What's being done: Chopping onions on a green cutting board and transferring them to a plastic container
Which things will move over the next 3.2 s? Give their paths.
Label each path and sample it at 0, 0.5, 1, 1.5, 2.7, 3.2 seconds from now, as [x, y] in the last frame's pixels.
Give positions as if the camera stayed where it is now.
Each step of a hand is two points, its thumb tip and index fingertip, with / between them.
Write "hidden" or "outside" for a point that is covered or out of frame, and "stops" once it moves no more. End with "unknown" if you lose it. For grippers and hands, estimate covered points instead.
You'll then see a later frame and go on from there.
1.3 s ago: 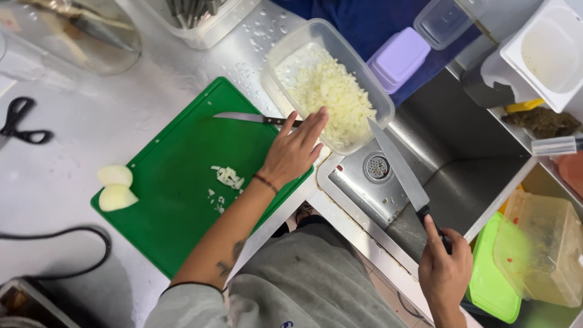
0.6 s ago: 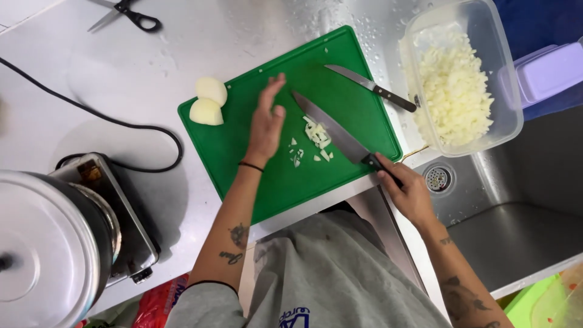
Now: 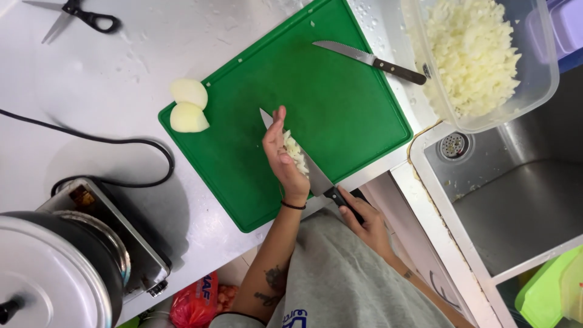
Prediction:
large chef's knife with black handle: [314, 173] [502, 114] [513, 154] [433, 189] [345, 136] [345, 136]
clear plastic container of chopped onion: [478, 55] [478, 55] [478, 55] [478, 55] [555, 60] [479, 37]
two peeled onion halves: [189, 106] [189, 106] [189, 106] [189, 106] [188, 116] [319, 180]
left hand: [282, 158]/[280, 119] [545, 41]/outside [491, 86]/[514, 44] [240, 80]/[246, 65] [182, 93]/[171, 91] [295, 163]/[327, 150]
right hand: [342, 208]/[341, 187] [497, 169]/[515, 145] [517, 212]/[518, 190] [469, 237]/[462, 224] [532, 161]/[561, 143] [507, 162]/[521, 149]

